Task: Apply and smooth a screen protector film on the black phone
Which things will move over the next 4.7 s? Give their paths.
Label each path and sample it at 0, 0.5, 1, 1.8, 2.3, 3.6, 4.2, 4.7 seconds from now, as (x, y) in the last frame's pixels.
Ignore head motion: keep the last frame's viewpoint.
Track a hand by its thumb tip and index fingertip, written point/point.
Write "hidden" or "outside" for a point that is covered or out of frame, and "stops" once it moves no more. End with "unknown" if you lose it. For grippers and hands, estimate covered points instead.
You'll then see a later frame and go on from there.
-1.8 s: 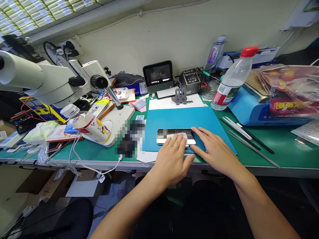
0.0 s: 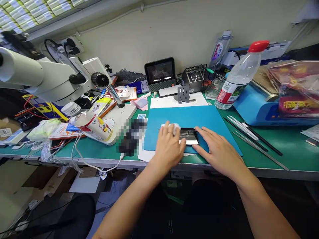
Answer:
white cleaning wipe: (170, 128) (158, 133) (160, 140) (189, 145) (167, 140) (168, 117) stops
left hand: (185, 139)/(179, 129) (163, 140)/(165, 133) (167, 148)/(166, 140) (195, 152)/(197, 147) (172, 140)/(173, 143) (163, 142)/(156, 122) (164, 143)/(156, 121) (164, 142)/(158, 122)
right hand: (194, 144)/(194, 128) (193, 144)/(194, 128) (193, 144)/(194, 127) (202, 142)/(197, 127) (201, 141)/(196, 128) (163, 127)/(159, 129) stops

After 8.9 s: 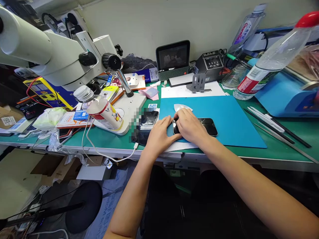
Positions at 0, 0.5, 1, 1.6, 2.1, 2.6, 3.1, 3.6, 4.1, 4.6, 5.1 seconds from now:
white cleaning wipe: (182, 107) (182, 107) (182, 107) (182, 107) (182, 107) (182, 107) (182, 107) (182, 107) (185, 111) (184, 95) (191, 114)
clear black-edged screen protector: (200, 127) (200, 127) (200, 127) (200, 127) (200, 127) (203, 127) (198, 126) (234, 101) (222, 104) (215, 104) (213, 107)
left hand: (182, 134)/(175, 117) (182, 134)/(175, 116) (181, 134)/(176, 117) (180, 134)/(176, 116) (180, 135)/(177, 117) (181, 135)/(179, 117) (186, 137)/(181, 116) (204, 120)/(200, 96) (182, 107)/(182, 108) (184, 93)/(178, 97) (190, 122)/(186, 127)
right hand: (180, 119)/(174, 119) (180, 119)/(174, 119) (181, 119)/(174, 119) (181, 118)/(174, 119) (180, 117)/(175, 116) (180, 116)/(176, 118) (178, 135)/(174, 116) (227, 115)/(233, 73) (234, 99)/(245, 78) (216, 112)/(224, 93) (215, 111)/(215, 98)

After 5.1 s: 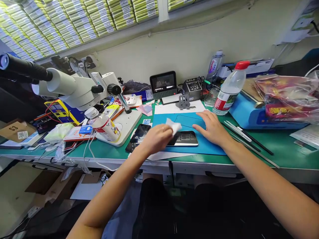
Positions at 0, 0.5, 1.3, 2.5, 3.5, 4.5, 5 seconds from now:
white cleaning wipe: (173, 127) (173, 139) (174, 138) (164, 142) (166, 138) (163, 136) (185, 135)
left hand: (172, 133)/(170, 138) (180, 151)/(177, 135) (184, 152)/(180, 137) (173, 155)/(168, 139) (166, 144)/(168, 135) (161, 142)/(164, 135) (187, 140)/(189, 134)
right hand: (194, 125)/(194, 114) (194, 125)/(190, 120) (195, 125)/(191, 121) (188, 146)/(181, 129) (190, 144)/(182, 130) (192, 142)/(182, 127) (190, 149)/(187, 116)

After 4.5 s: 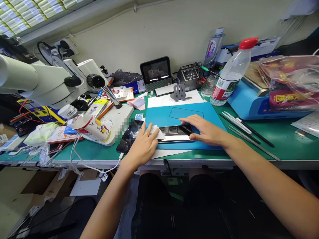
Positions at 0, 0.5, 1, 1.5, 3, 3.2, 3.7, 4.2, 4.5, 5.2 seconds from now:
white cleaning wipe: (157, 133) (180, 131) (190, 133) (180, 145) (167, 139) (164, 139) (181, 131) (161, 141) (160, 147) (180, 138)
left hand: (155, 139)/(159, 131) (183, 136)/(185, 129) (194, 136)/(190, 125) (181, 155)/(178, 138) (181, 148)/(169, 132) (176, 147)/(164, 131) (205, 140)/(183, 124) (173, 152)/(162, 134) (176, 161)/(162, 140) (216, 164)/(188, 134)
right hand: (188, 139)/(177, 122) (186, 146)/(183, 109) (205, 131)/(185, 108) (205, 127)/(181, 117) (186, 144)/(179, 119) (185, 143)/(178, 120) (185, 141)/(185, 108) (185, 141)/(184, 110) (184, 140)/(183, 110) (203, 128)/(182, 112)

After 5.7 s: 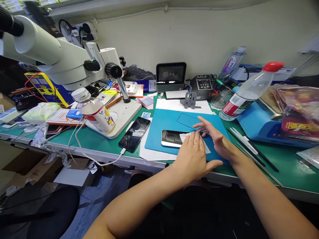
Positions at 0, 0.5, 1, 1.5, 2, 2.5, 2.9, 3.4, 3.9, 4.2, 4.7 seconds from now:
white cleaning wipe: (193, 140) (167, 140) (165, 145) (164, 135) (158, 141) (165, 140) (190, 138) (173, 132) (159, 137) (166, 142) (188, 133)
left hand: (225, 164)/(202, 135) (177, 152)/(168, 133) (172, 157)/(168, 137) (170, 145)/(167, 129) (164, 155)/(163, 137) (171, 155)/(169, 140) (206, 161)/(197, 141) (189, 148)/(181, 130) (169, 155)/(164, 138) (179, 155)/(172, 139) (217, 159)/(199, 133)
right hand: (223, 136)/(197, 117) (196, 148)/(189, 124) (195, 151)/(191, 135) (194, 151)/(193, 135) (193, 150)/(192, 133) (192, 149)/(191, 133) (192, 148)/(192, 134) (192, 151)/(191, 135) (192, 151)/(190, 135) (191, 152)/(187, 134) (191, 148)/(188, 124)

